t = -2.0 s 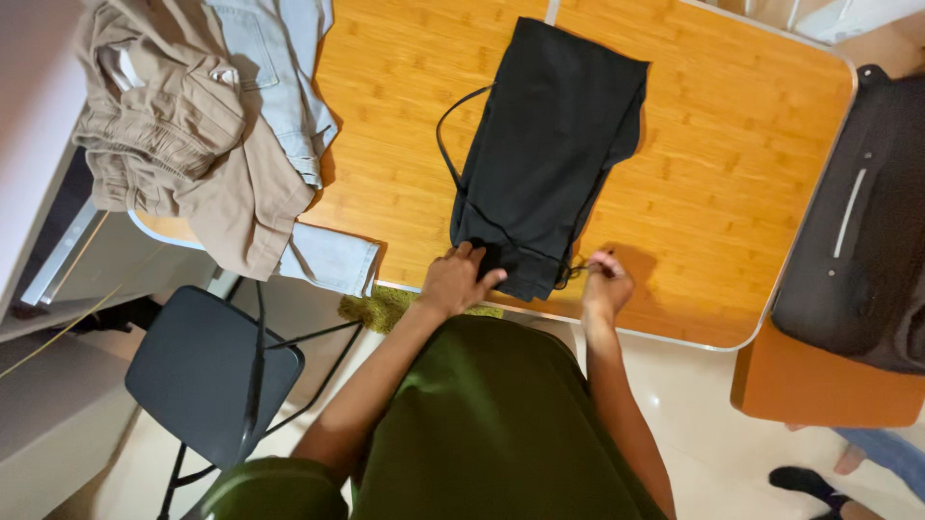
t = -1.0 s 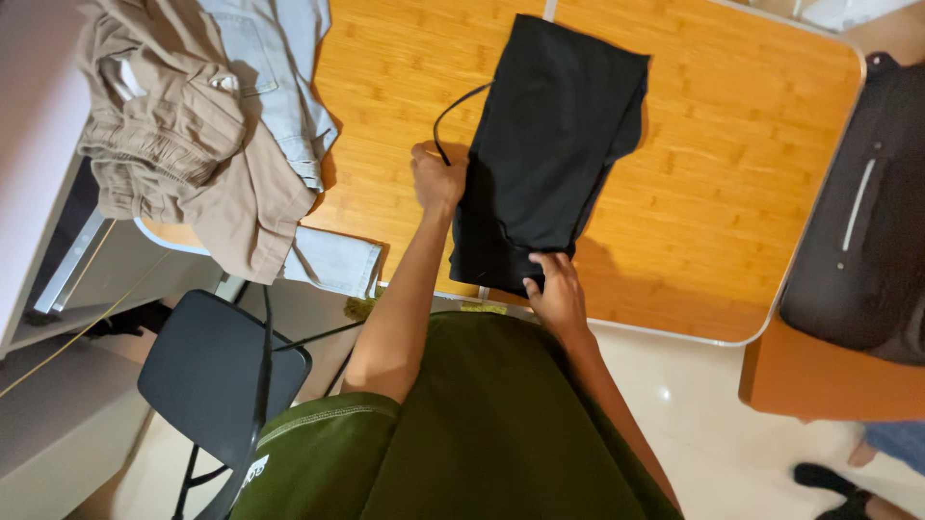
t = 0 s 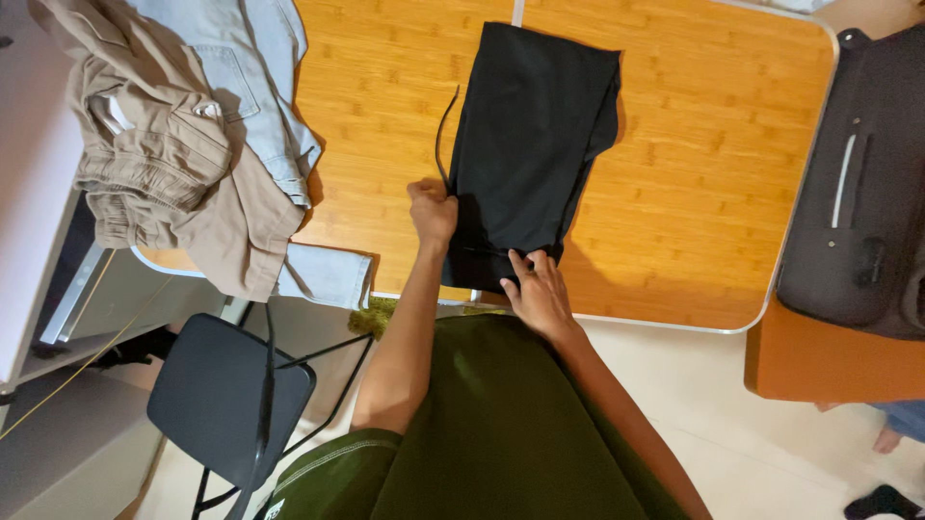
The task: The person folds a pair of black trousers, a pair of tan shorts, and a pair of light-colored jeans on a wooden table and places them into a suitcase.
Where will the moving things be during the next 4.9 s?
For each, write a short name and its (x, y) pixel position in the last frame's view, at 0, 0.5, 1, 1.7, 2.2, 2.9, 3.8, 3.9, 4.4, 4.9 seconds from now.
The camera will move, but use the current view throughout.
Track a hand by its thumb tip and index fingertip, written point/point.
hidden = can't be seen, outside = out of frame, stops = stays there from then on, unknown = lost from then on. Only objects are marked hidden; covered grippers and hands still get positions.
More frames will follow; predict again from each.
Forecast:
left hand: (449, 193)/(432, 183) (461, 183)/(422, 147) (503, 283)/(533, 245) (454, 248)/(479, 213) (521, 262)/(524, 229) (499, 256)/(493, 248) (472, 296)/(493, 251) (472, 294)/(487, 250) (486, 271)/(485, 248) (495, 234)/(476, 230)
right hand: (504, 280)/(513, 251) (507, 284)/(515, 250) (507, 281)/(513, 253) (515, 264)/(519, 260) (527, 234)/(518, 242) (523, 273)/(525, 229) (500, 302)/(503, 249) (505, 300)/(503, 250) (526, 277)/(523, 251) (519, 272)/(531, 244)

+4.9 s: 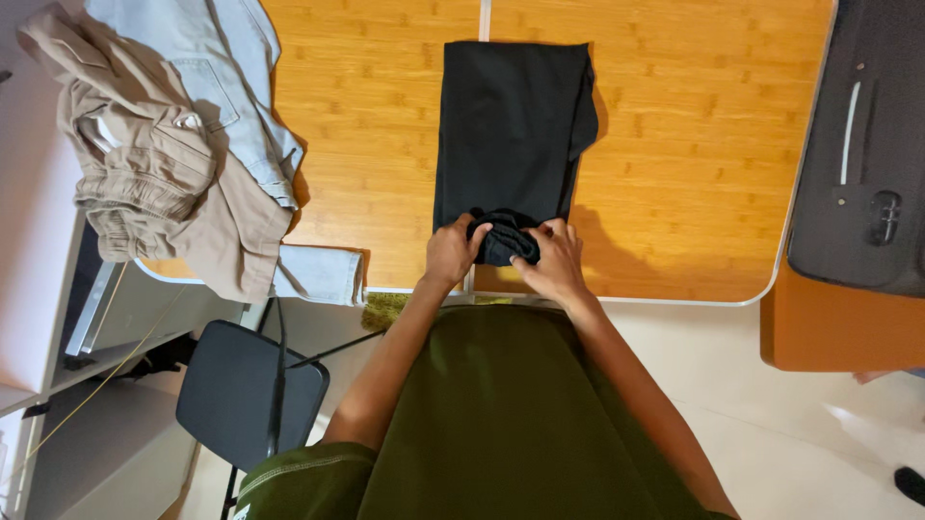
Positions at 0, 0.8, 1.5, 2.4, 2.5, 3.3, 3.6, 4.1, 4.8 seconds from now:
black trousers: (512, 152) (519, 173) (523, 167) (518, 171) (522, 168) (524, 170) (518, 173) (517, 174) (516, 205)
left hand: (490, 225)/(473, 222) (482, 219)/(468, 236) (500, 276)/(519, 248) (493, 277)/(511, 245) (493, 292)/(504, 241) (488, 226)/(482, 210) (475, 196)/(457, 207) (494, 237)/(484, 205) (479, 271)/(493, 221)
right hand: (519, 261)/(529, 231) (517, 224)/(527, 221) (518, 220)/(534, 218) (534, 276)/(526, 228) (536, 270)/(528, 226) (517, 236)/(531, 207) (519, 215)/(528, 214) (529, 203)/(537, 212) (525, 280)/(532, 236)

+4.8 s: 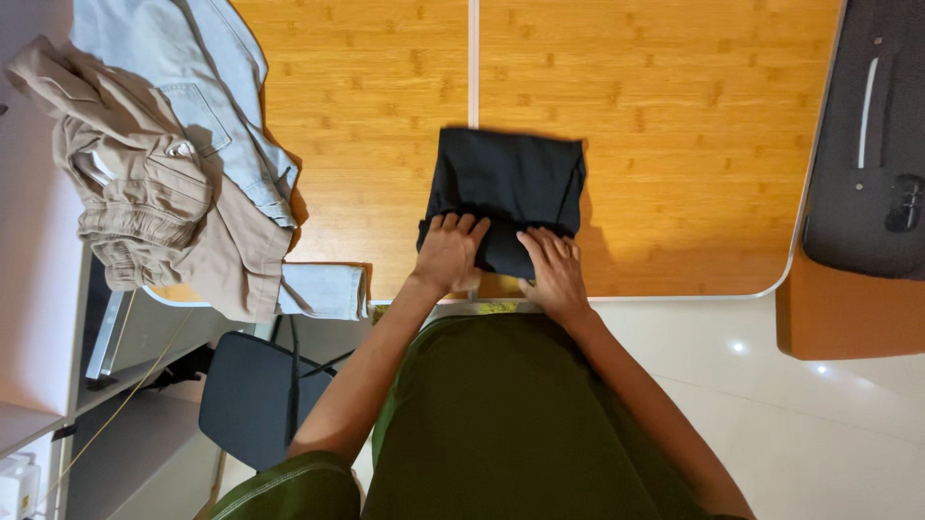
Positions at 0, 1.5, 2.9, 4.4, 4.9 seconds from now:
black trousers: (506, 201) (503, 224) (501, 232) outside outside
left hand: (473, 271)/(483, 219) (471, 178)/(439, 201) (493, 234)/(487, 211) unknown
right hand: (521, 277)/(523, 232) (521, 213)/(551, 230) (496, 270)/(526, 223) outside outside

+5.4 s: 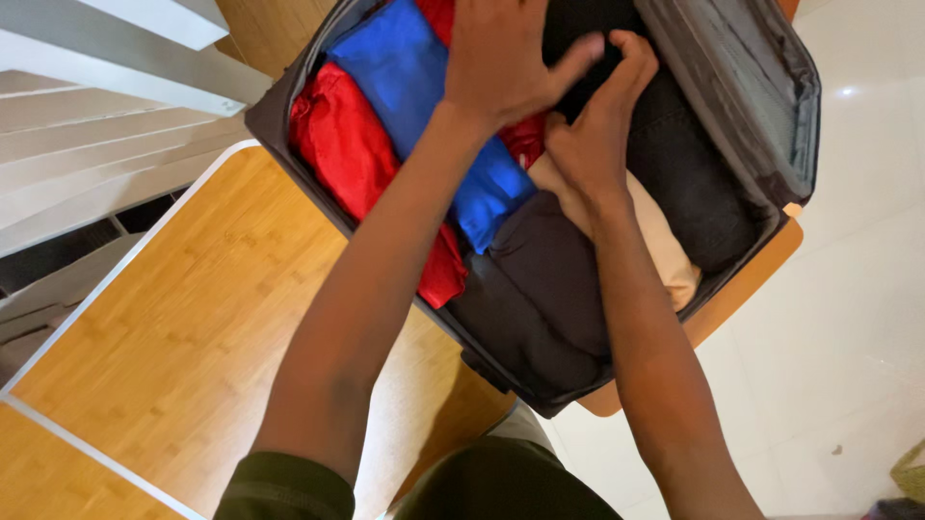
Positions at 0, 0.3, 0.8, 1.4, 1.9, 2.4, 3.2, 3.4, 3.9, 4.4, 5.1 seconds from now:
black trousers: (581, 43) (608, 49) (614, 48) (678, 43) hidden hidden hidden hidden hidden hidden hidden
tan cargo shorts: outside outside outside outside outside outside outside outside outside (282, 508) outside
left hand: (590, 35)/(549, 7) (616, 68)/outside unknown
right hand: (563, 106)/(612, 35) (572, 139)/(647, 89) (577, 120)/(668, 81) (667, 163)/(688, 129) (419, 400)/(414, 391) outside outside outside outside (355, 461)/(353, 412) (369, 447)/(347, 429)

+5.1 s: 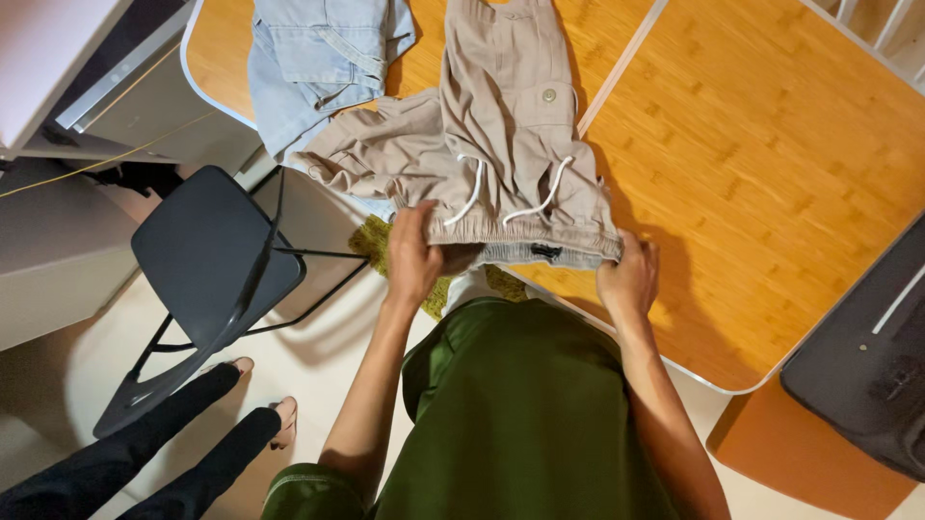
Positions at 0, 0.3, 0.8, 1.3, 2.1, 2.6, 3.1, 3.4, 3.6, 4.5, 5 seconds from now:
tan cargo shorts: (484, 156) (480, 161) (516, 150) (863, 138) (651, 187) (657, 214) (697, 218) (652, 199) (650, 191) (594, 185) (585, 190)
left hand: (440, 250)/(441, 207) (459, 257)/(463, 215) (450, 181)/(451, 144) (580, 47)/(604, 4) (608, 342)/(615, 306) (608, 336)/(630, 322) (619, 323)/(630, 299) (540, 265)/(536, 250) (545, 254)/(534, 241) (475, 177)/(480, 143) (482, 227)/(442, 204)
right hand: (607, 255)/(617, 226) (567, 269)/(564, 221) (679, 216)/(679, 211) (886, 329)/outside (736, 280)/(746, 291) (772, 335)/(768, 333) (874, 220)/(871, 221) (642, 156)/(654, 133) (618, 199)/(629, 180) (654, 265)/(663, 252) (655, 258)/(671, 254)

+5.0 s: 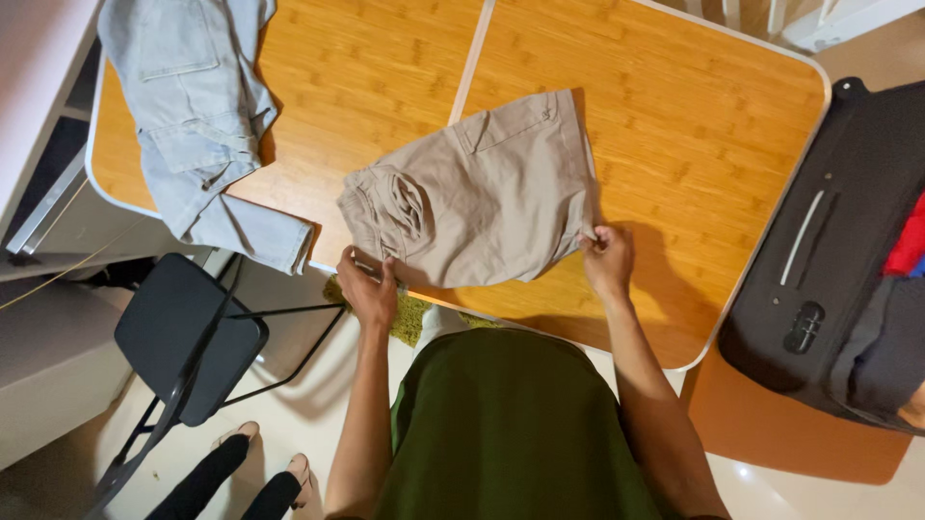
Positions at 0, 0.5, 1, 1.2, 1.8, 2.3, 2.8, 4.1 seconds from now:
left hand: (391, 257)/(347, 246) (372, 251)/(336, 233) (375, 251)/(339, 232) (362, 243)/(336, 234) (412, 238)/(393, 218) (433, 196)/(428, 204) (428, 198)/(443, 206) (432, 186)/(457, 184)
right hand: (581, 239)/(596, 231) (614, 226)/(617, 229) (613, 237)/(617, 232) (601, 231)/(610, 215) (518, 267)/(516, 238) (521, 268)/(521, 240) stops

